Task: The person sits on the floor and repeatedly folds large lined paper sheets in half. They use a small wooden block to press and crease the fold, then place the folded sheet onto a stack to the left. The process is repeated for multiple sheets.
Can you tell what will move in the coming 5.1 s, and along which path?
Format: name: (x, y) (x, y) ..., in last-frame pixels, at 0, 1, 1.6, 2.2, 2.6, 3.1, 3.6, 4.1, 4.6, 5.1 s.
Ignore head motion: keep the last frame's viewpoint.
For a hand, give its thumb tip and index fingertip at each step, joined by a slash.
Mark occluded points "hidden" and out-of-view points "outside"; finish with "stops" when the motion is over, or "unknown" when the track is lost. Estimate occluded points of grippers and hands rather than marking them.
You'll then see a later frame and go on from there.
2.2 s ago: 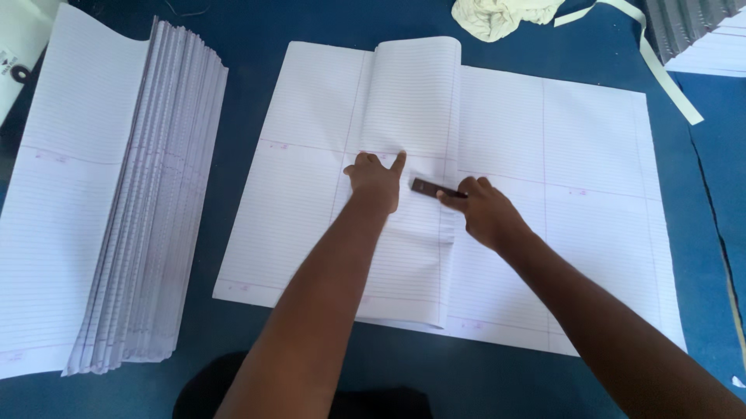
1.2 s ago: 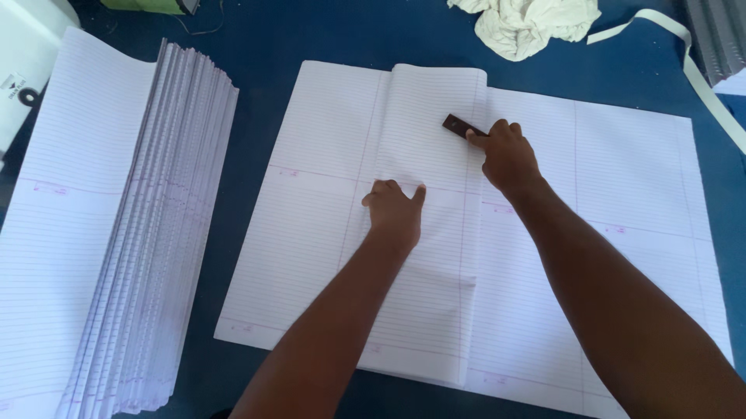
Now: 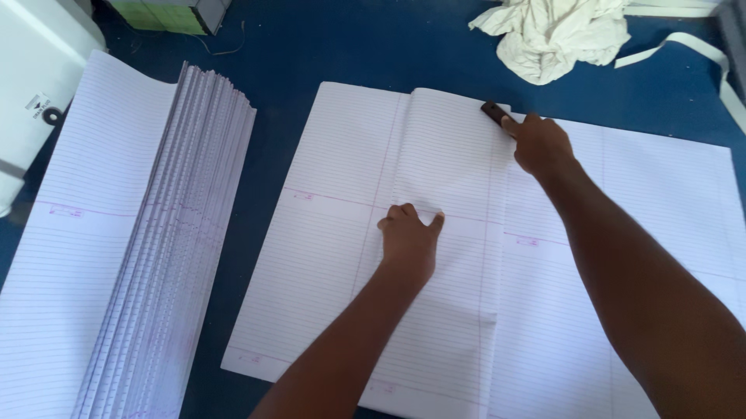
small dark wooden block: (504, 119) (489, 223) (467, 316) (456, 394) (462, 407) (707, 355) outside outside outside outside
folded lined paper sheets: (449, 239) (443, 230) (445, 234) (447, 234) (446, 241) (444, 243) (443, 246) (444, 253) (438, 245) (538, 225)
left hand: (418, 252)/(438, 212) (411, 269)/(405, 245) (415, 268)/(413, 262) (420, 280)/(419, 277) (431, 310)/(435, 289) (432, 321)/(436, 290) (451, 337)/(460, 297) (496, 341)/(482, 289) (475, 292)/(468, 275) (537, 242)/(546, 217)
right hand: (524, 144)/(504, 119) (523, 254)/(494, 228) (510, 356)/(472, 324) outside/(463, 413) outside outside/(735, 388) outside outside outside (676, 345)/(674, 332)

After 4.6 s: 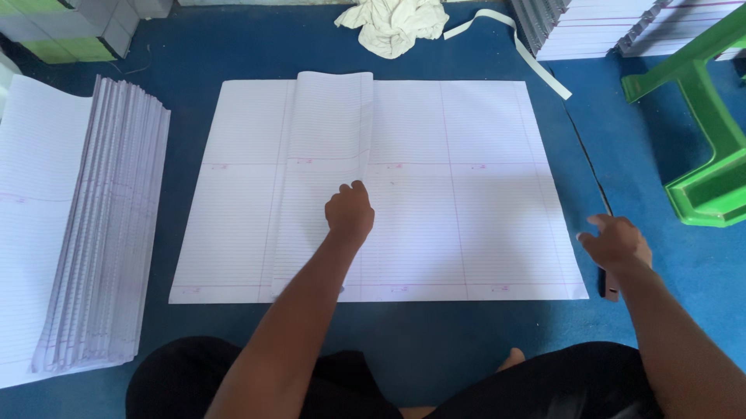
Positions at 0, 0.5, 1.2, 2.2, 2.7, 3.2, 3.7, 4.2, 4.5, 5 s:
folded lined paper sheets: (328, 180) (376, 135) (382, 187) (270, 126) (73, 148) (60, 216) (55, 221) (59, 207) stops
left hand: (361, 207)/(353, 197) (366, 139)/(372, 125) (343, 218)/(337, 205) (182, 163)/(174, 130) outside outside outside outside (137, 190)/(134, 168) (228, 237)/(212, 215)
right hand: (580, 238)/(595, 220) (481, 197)/(489, 196) (399, 222)/(408, 218) (248, 176)/(260, 160) (11, 258)/(59, 202) outside/(35, 260) (16, 339)/(41, 290) (270, 212)/(273, 199) (411, 211)/(413, 200) (564, 250)/(571, 240)

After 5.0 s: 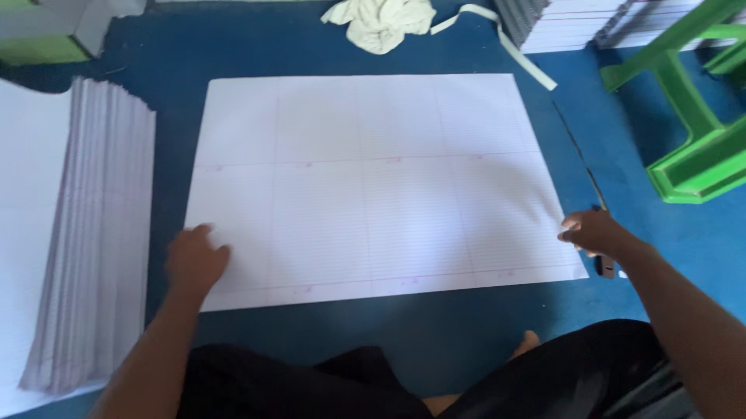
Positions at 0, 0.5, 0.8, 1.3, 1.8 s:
left hand: (228, 248)/(208, 226) (197, 275)/(185, 284) (200, 272)/(181, 277) (199, 270)/(182, 272) (195, 270)/(177, 270)
right hand: (561, 237)/(566, 227) (563, 242)/(574, 244) (560, 240)/(571, 241) (556, 238)/(569, 241) (556, 223)/(566, 226)

